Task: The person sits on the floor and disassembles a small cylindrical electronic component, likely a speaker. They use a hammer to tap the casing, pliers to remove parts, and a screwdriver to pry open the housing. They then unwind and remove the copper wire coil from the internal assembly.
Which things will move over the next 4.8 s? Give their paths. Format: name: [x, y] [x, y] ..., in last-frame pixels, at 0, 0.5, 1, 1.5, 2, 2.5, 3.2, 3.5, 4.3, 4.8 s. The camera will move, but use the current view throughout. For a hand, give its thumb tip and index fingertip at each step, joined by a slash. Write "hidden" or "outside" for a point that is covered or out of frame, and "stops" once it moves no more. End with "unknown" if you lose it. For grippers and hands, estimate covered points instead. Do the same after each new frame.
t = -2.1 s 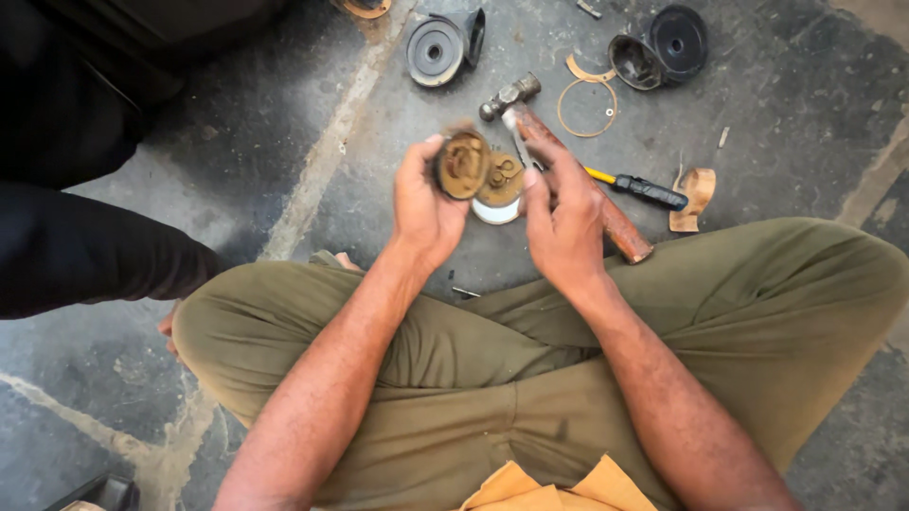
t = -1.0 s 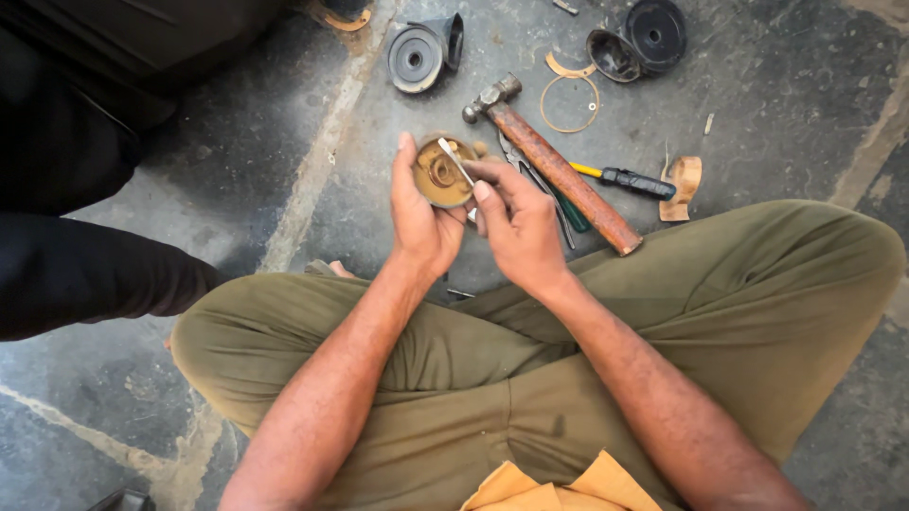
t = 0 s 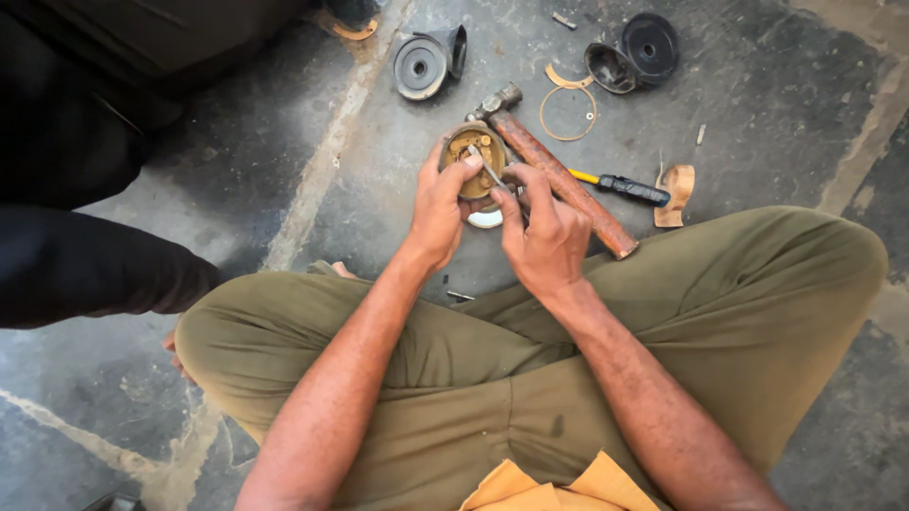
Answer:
round metal housing with copper coil: [474, 160] [483, 176] [504, 216] [477, 175] [480, 180] [498, 206] [518, 224] [437, 146] [493, 169] [494, 168]
bare metal screwdriver shaft: [490, 170] [520, 173] [560, 202] [518, 179] [522, 181] [535, 206] [578, 171] hidden hidden [556, 186]
left hand: [471, 164]/[474, 137] [475, 178]/[491, 148] [501, 215]/[521, 184] [470, 165]/[483, 144] [482, 175]/[491, 153] [500, 198]/[517, 186] [516, 216]/[526, 196] [383, 127]/[449, 120] [465, 153]/[489, 134] [469, 154]/[488, 134]
right hand: [499, 188]/[512, 172] [531, 168]/[560, 166] [555, 128]/[579, 165] [538, 149]/[560, 170] [549, 144]/[569, 168] [563, 131]/[566, 177] [584, 112]/[559, 169] [512, 150]/[522, 180] [503, 180]/[506, 158] [506, 172]/[520, 147]

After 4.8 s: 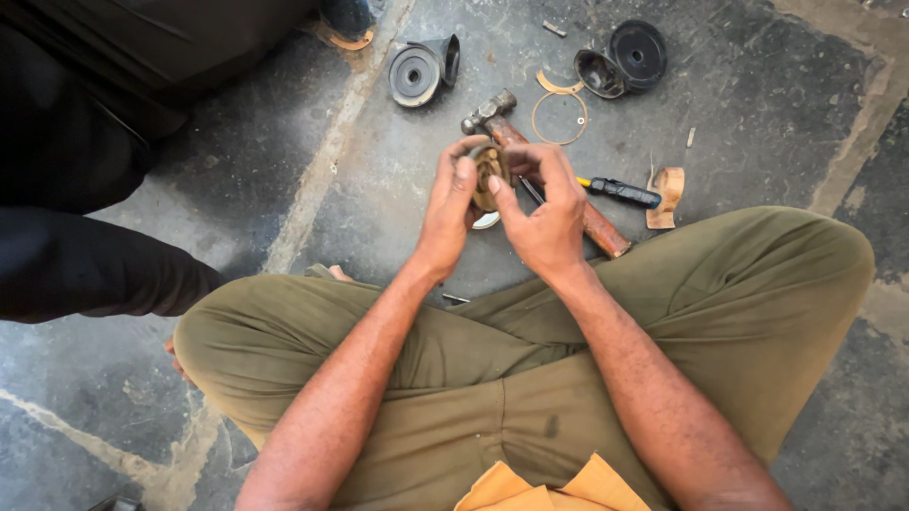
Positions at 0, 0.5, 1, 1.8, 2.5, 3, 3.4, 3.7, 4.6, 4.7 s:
round metal housing with copper coil: [487, 176] [484, 172] [491, 175] [468, 195] [466, 192] [416, 168] [438, 169] [429, 166] [443, 167] [449, 166]
bare metal screwdriver shaft: [531, 189] [517, 202] hidden hidden hidden [434, 231] [434, 231] [434, 231] [457, 186] [464, 184]
brass-coloured diaphragm disc: [474, 188] [474, 188] [474, 188] [474, 188] [474, 188] [474, 188] [464, 203] stops
white round disc: [486, 220] [486, 220] [486, 220] [486, 220] [486, 220] [486, 220] [480, 196] [478, 185] [484, 196] [484, 196]
left hand: [462, 163]/[482, 143] [445, 155]/[478, 138] [458, 159]/[486, 142] [448, 161]/[482, 148] [448, 155]/[474, 168] [384, 134]/[420, 139] [440, 177]/[424, 135] [436, 177]/[417, 123] [430, 152]/[439, 121] [434, 150]/[445, 122]
right hand: [498, 179]/[511, 155] [487, 192]/[496, 183] [491, 187]/[499, 186] [479, 212]/[480, 201] [466, 218]/[464, 206] [518, 185]/[517, 177] [488, 228]/[459, 209] [487, 226]/[481, 215] [493, 206]/[486, 192] [495, 208]/[492, 192]

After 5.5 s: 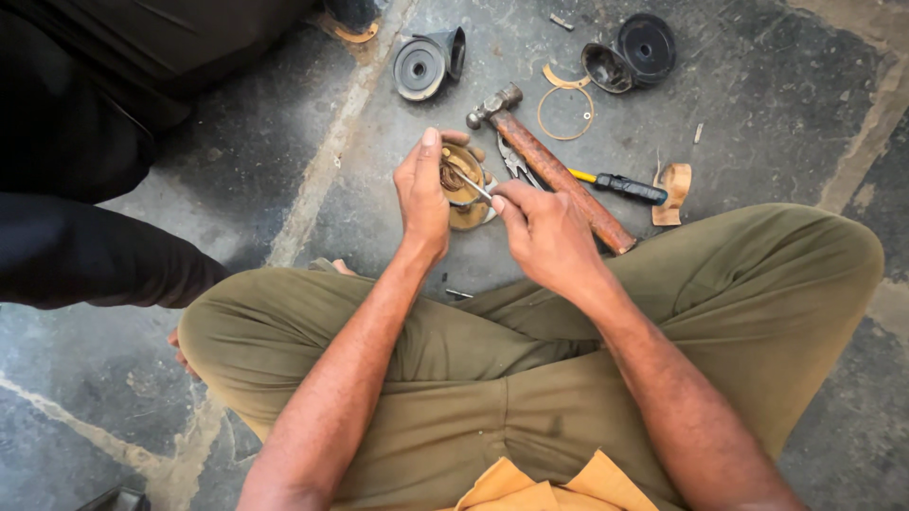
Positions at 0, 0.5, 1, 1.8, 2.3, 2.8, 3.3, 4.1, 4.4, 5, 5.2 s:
round metal housing with copper coil: [457, 175] [456, 171] [453, 168] [466, 180] [387, 145] [388, 144] [402, 136] [425, 151] [424, 150] [440, 154] [437, 145]
bare metal screwdriver shaft: [474, 186] [476, 181] [487, 192] [474, 195] [461, 272] stops
pliers with one red grip: [514, 163] [514, 163] [514, 163] [514, 163] [514, 163] [479, 181] [377, 250] [384, 256] [388, 239] [381, 238] [374, 259]
left hand: [428, 136]/[463, 142] [422, 136]/[459, 138] [415, 127]/[465, 132] [425, 143]/[473, 149] [334, 132]/[370, 116] [342, 114]/[380, 100] [366, 99]/[399, 94] [416, 110]/[426, 116] [428, 117]/[438, 123] [419, 114]/[440, 127] [421, 110]/[438, 123]
right hand: [498, 203]/[497, 198] [494, 190]/[496, 192] [506, 211]/[504, 199] [487, 210]/[500, 209] [489, 215]/[503, 205] [521, 215]/[544, 178] [450, 264]/[436, 235] [454, 249]/[445, 239] [477, 247]/[472, 205] [473, 223]/[462, 222] [461, 250]/[446, 240]

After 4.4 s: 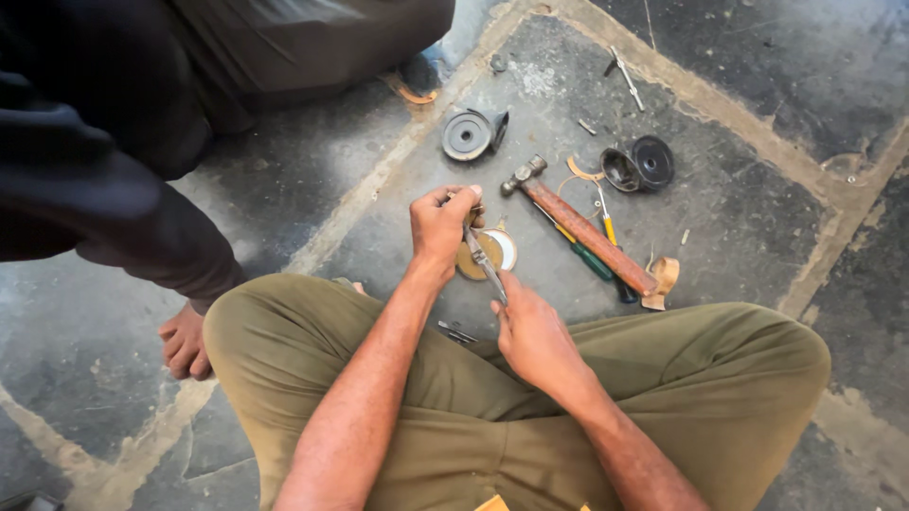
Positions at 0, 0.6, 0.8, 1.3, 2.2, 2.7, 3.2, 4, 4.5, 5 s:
round metal housing with copper coil: [462, 216] [476, 222] [474, 215] [467, 216] [454, 196] [461, 204] [477, 203] [470, 219] [456, 204] [456, 205]
pliers with one red grip: [483, 261] [495, 254] [486, 270] [492, 256] [504, 271] [516, 253] [511, 264] [564, 250] [525, 201] [517, 198]
left hand: [474, 191]/[477, 198] [468, 187]/[481, 201] [471, 184]/[479, 198] [445, 174]/[466, 187] [409, 164]/[459, 169] [461, 207]/[462, 170] [477, 218]/[482, 174] [478, 212]/[470, 191] [451, 209]/[443, 178] [444, 208]/[438, 194]
right hand: [495, 304]/[498, 268] [504, 280]/[492, 279] [489, 301]/[473, 291] [494, 292]/[474, 284] [523, 300]/[486, 289] [521, 285]/[500, 273] [528, 293]/[493, 290] [547, 280]/[548, 276] [549, 250]/[546, 194] [535, 254]/[538, 201]

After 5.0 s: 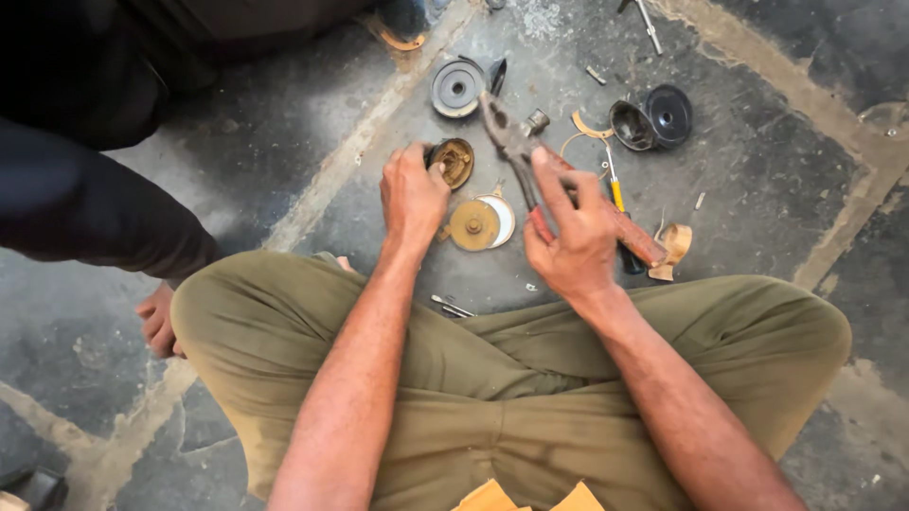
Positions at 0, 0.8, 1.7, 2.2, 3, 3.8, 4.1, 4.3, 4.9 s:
round metal housing with copper coil: [450, 163] [443, 165] [429, 156] [441, 160] [446, 179] [432, 195] [436, 202] [433, 199] [443, 183]
pliers with one red grip: [517, 156] [518, 159] [495, 234] stops
green and yellow screwdriver: hidden hidden [560, 204] [520, 189] [499, 190] [507, 223] [501, 224] [504, 227] [520, 200]
wooden-handled ball-peen hammer: [604, 210] [604, 210] [590, 175] [591, 166] stops
left hand: [438, 167]/[430, 151] [429, 164]/[418, 155] [443, 182]/[426, 125] [401, 134]/[445, 139] [413, 138]/[456, 152] [415, 150]/[453, 180] [424, 154]/[439, 177] [417, 160]/[442, 181] [404, 139]/[452, 162]
right hand: [537, 219]/[541, 159] [530, 218]/[544, 166] [559, 235]/[573, 199] [522, 219]/[524, 184] [505, 228]/[496, 195] [512, 224]/[482, 218] [507, 224]/[482, 232] [507, 222]/[483, 235] [511, 214]/[507, 194]

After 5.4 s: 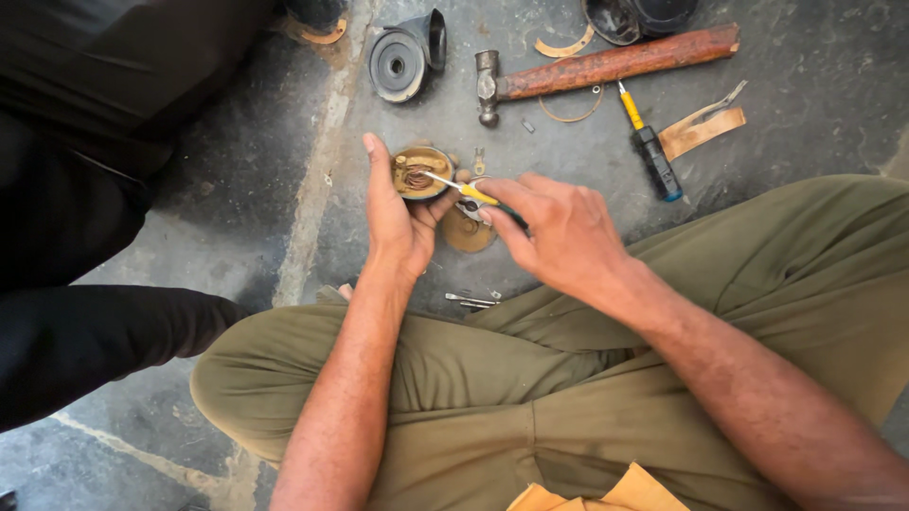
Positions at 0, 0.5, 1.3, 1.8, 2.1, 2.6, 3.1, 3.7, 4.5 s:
round metal housing with copper coil: [422, 173] [437, 167] [438, 166] [437, 170] [443, 172] [442, 184] [430, 170] [438, 182] [433, 181]
green and yellow screwdriver: [480, 196] [518, 174] [499, 181] [500, 188] [493, 202] [483, 204] [476, 197] [477, 204] [484, 199]
left hand: [366, 141]/[428, 146] [404, 137]/[437, 129] [444, 184]/[433, 117] [435, 188]/[435, 123] [441, 184]/[445, 142] [404, 140]/[447, 163] [371, 138]/[435, 144] [406, 139]/[438, 158] [399, 134]/[441, 152]
right hand: [488, 215]/[483, 189] [524, 190]/[530, 171] [511, 204]/[512, 179] [510, 212]/[511, 186] [497, 224]/[499, 201] [493, 209]/[501, 215] [484, 221]/[494, 202] [488, 209]/[499, 236] [499, 199]/[485, 223]

